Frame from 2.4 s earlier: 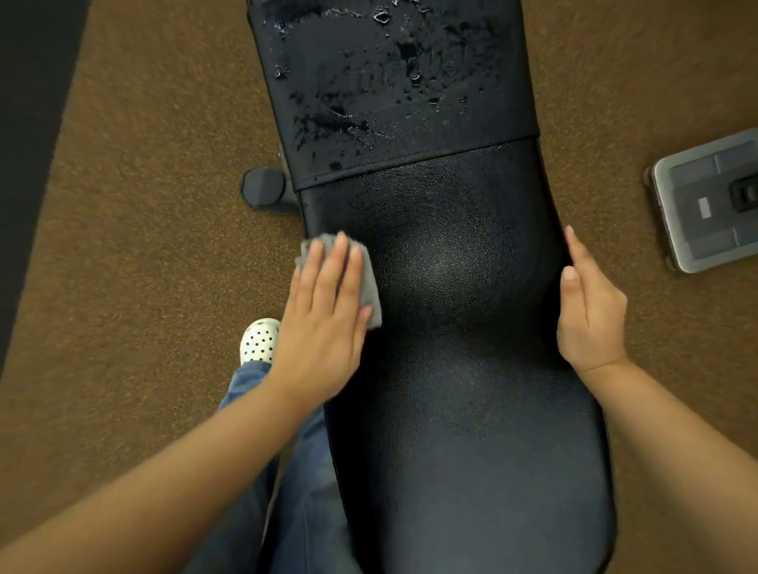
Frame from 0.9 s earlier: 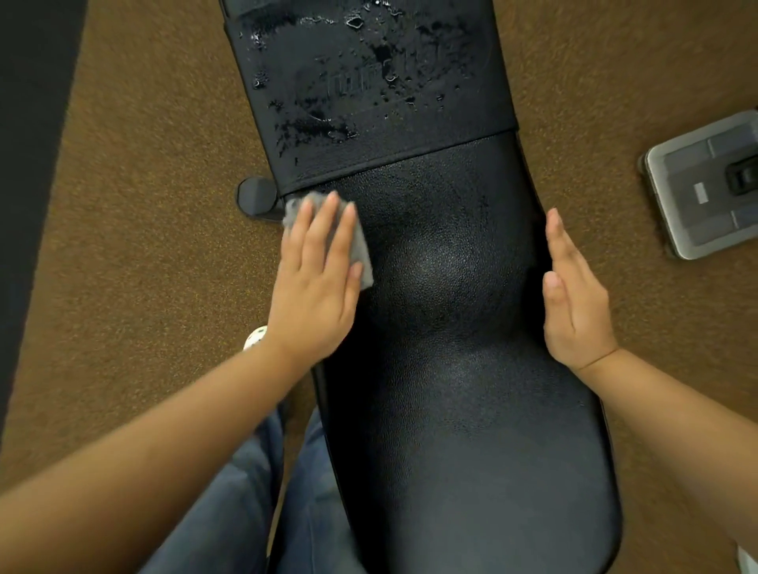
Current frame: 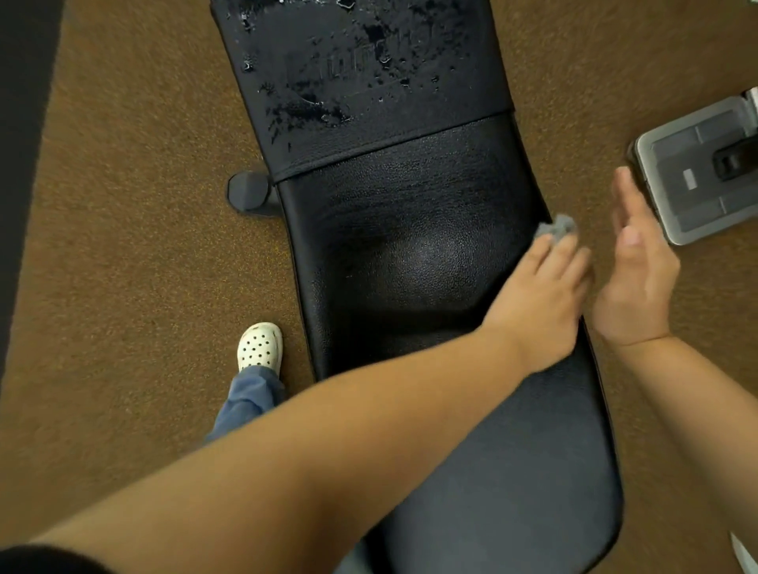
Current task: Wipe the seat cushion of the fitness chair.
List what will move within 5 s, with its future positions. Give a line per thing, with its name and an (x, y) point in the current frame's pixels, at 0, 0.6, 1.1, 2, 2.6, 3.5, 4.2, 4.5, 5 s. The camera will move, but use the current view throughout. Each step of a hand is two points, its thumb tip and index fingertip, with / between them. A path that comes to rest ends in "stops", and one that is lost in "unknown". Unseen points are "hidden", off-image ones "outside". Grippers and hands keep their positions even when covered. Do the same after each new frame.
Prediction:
gray cleaning cloth: (557, 233) (403, 345) (327, 164) (363, 157) (544, 189) (313, 202) (242, 91) (238, 109) (253, 101)
left hand: (572, 310)/(578, 267) (396, 385)/(426, 337) (367, 187)/(352, 134) (382, 189)/(393, 134) (553, 269)/(568, 214) (344, 230)/(323, 174) (309, 147)/(273, 79) (257, 147)/(224, 56) (197, 52)/(206, 35)
right hand: (635, 218)/(624, 175) (524, 238)/(527, 189) (497, 253)/(516, 189) (502, 250)/(522, 188) (578, 223)/(587, 172) (380, 198)/(383, 133) (274, 115)/(255, 41) (258, 111)/(242, 43) (264, 130)/(256, 71)

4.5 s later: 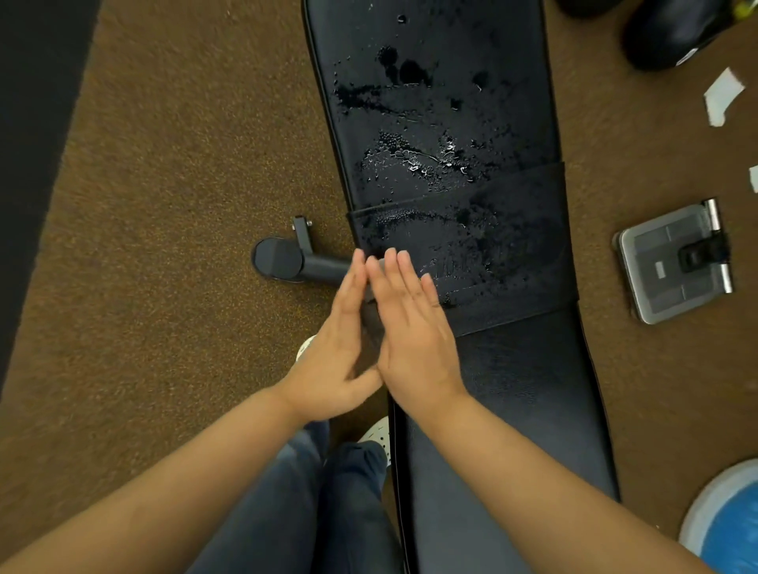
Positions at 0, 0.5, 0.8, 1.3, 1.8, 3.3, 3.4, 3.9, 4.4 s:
gray cleaning cloth: (374, 310) (377, 290) (450, 280) (556, 207) (443, 216) (401, 284) (426, 296) (569, 187) (494, 184)
left hand: (391, 346)/(362, 262) (346, 265)/(339, 231) (361, 259)/(345, 225) (372, 253)/(352, 220) (377, 255)/(352, 220) (384, 259)/(345, 219) (382, 261)/(346, 221) (383, 259)/(345, 221) (364, 257)/(343, 221)
right hand: (391, 312)/(381, 256) (383, 313)/(383, 267) (469, 304)/(460, 255) (572, 209)/(574, 179) (424, 232)/(416, 190) (405, 299)/(401, 260) (431, 313)/(429, 270) (573, 196)/(578, 174) (497, 206)/(512, 167)

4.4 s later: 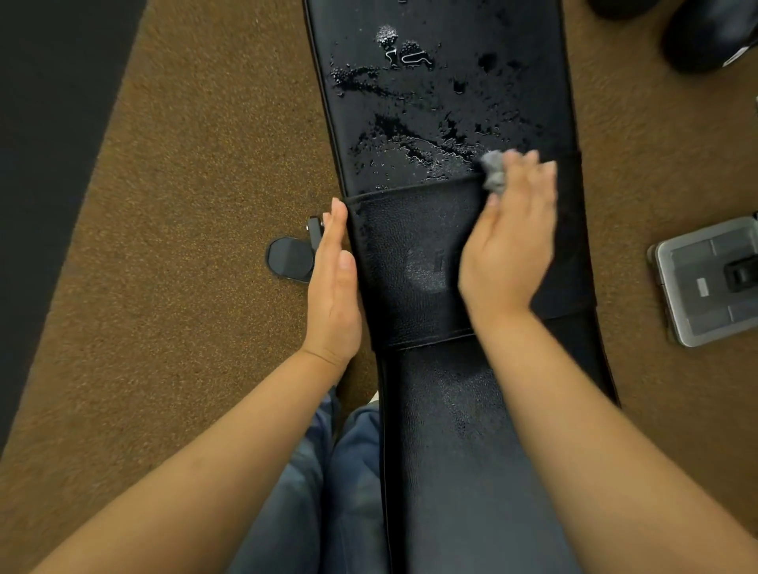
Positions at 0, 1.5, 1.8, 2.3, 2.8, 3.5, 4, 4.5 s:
gray cleaning cloth: (500, 174) (583, 226) (573, 152) (482, 176) (400, 284) (558, 187) (389, 216) (508, 290)
left hand: (351, 244)/(338, 210) (392, 256)/(345, 218) (392, 257)/(345, 217) (391, 262)/(341, 216) (362, 248)/(336, 208) (391, 253)/(355, 205) (355, 241)/(331, 197) (371, 252)/(345, 205)
right hand: (503, 198)/(520, 155) (584, 235)/(596, 198) (579, 165)/(590, 128) (467, 202)/(468, 155) (393, 311)/(379, 272) (562, 206)/(572, 158) (367, 247)/(372, 196) (505, 314)/(506, 268)

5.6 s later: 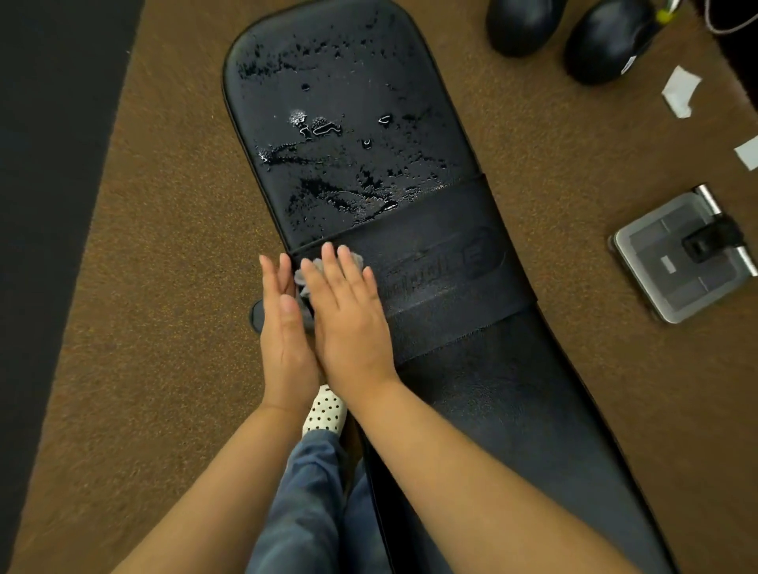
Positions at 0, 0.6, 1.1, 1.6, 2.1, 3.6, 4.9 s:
gray cleaning cloth: (326, 273) (480, 276) (479, 170) (336, 244) (428, 317) (385, 227) (370, 293)
left hand: (291, 289)/(263, 254) (331, 295)/(295, 257) (327, 296)/(291, 260) (316, 295)/(286, 259) (319, 296)/(286, 260) (330, 296)/(292, 261) (375, 309)/(373, 264)
right hand: (314, 304)/(309, 261) (483, 289)/(481, 251) (483, 176)/(482, 148) (332, 267)/(326, 238) (438, 336)/(430, 298) (376, 257)/(365, 230) (428, 300)/(412, 255)

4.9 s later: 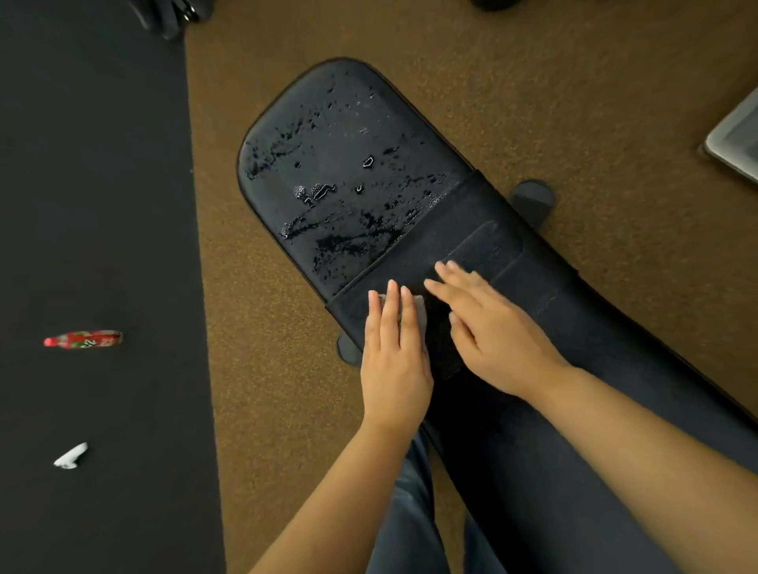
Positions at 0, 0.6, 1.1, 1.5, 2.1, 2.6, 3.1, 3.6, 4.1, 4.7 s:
gray cleaning cloth: (403, 320) (331, 288) (307, 221) (426, 207) (406, 234) (362, 234) (456, 160) (337, 253) (400, 120) (413, 204)
left hand: (412, 333)/(398, 293) (333, 304)/(314, 259) (312, 222)/(294, 193) (424, 215)/(448, 173) (404, 245)/(423, 212) (363, 248)/(378, 214) (457, 170)/(466, 152) (336, 265)/(354, 232) (406, 122)/(409, 84) (407, 219)/(426, 192)
right hand: (455, 313)/(427, 276) (511, 184)/(502, 221) (499, 192)/(495, 197) (499, 189)/(499, 192) (499, 189)/(497, 191) (500, 193)/(498, 190) (506, 191)/(500, 183) stops

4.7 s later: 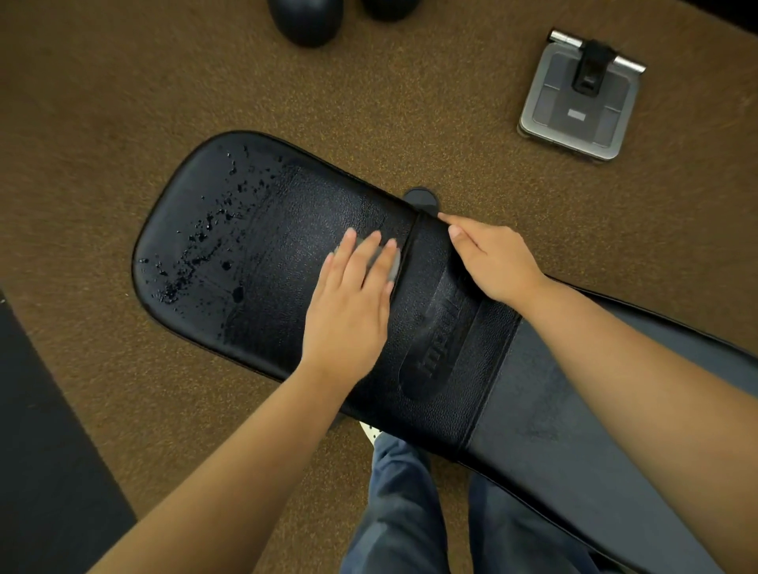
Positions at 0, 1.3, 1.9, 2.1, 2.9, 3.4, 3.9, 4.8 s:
gray cleaning cloth: (379, 263) (358, 303) (291, 315) (290, 246) (313, 337) (246, 229) (348, 210) (301, 346)
left hand: (383, 281)/(384, 245) (370, 315)/(383, 277) (299, 316)/(300, 275) (300, 243)/(291, 205) (320, 349)/(326, 307) (252, 220)/(235, 185) (358, 221)/(356, 185) (305, 346)/(267, 295)
right hand: (455, 223)/(441, 209) (453, 227)/(441, 212) (453, 227)/(441, 209) (453, 226)/(441, 210) (453, 228)/(442, 209) (452, 228)/(442, 210) (452, 230)/(443, 212) (318, 338)/(288, 301)

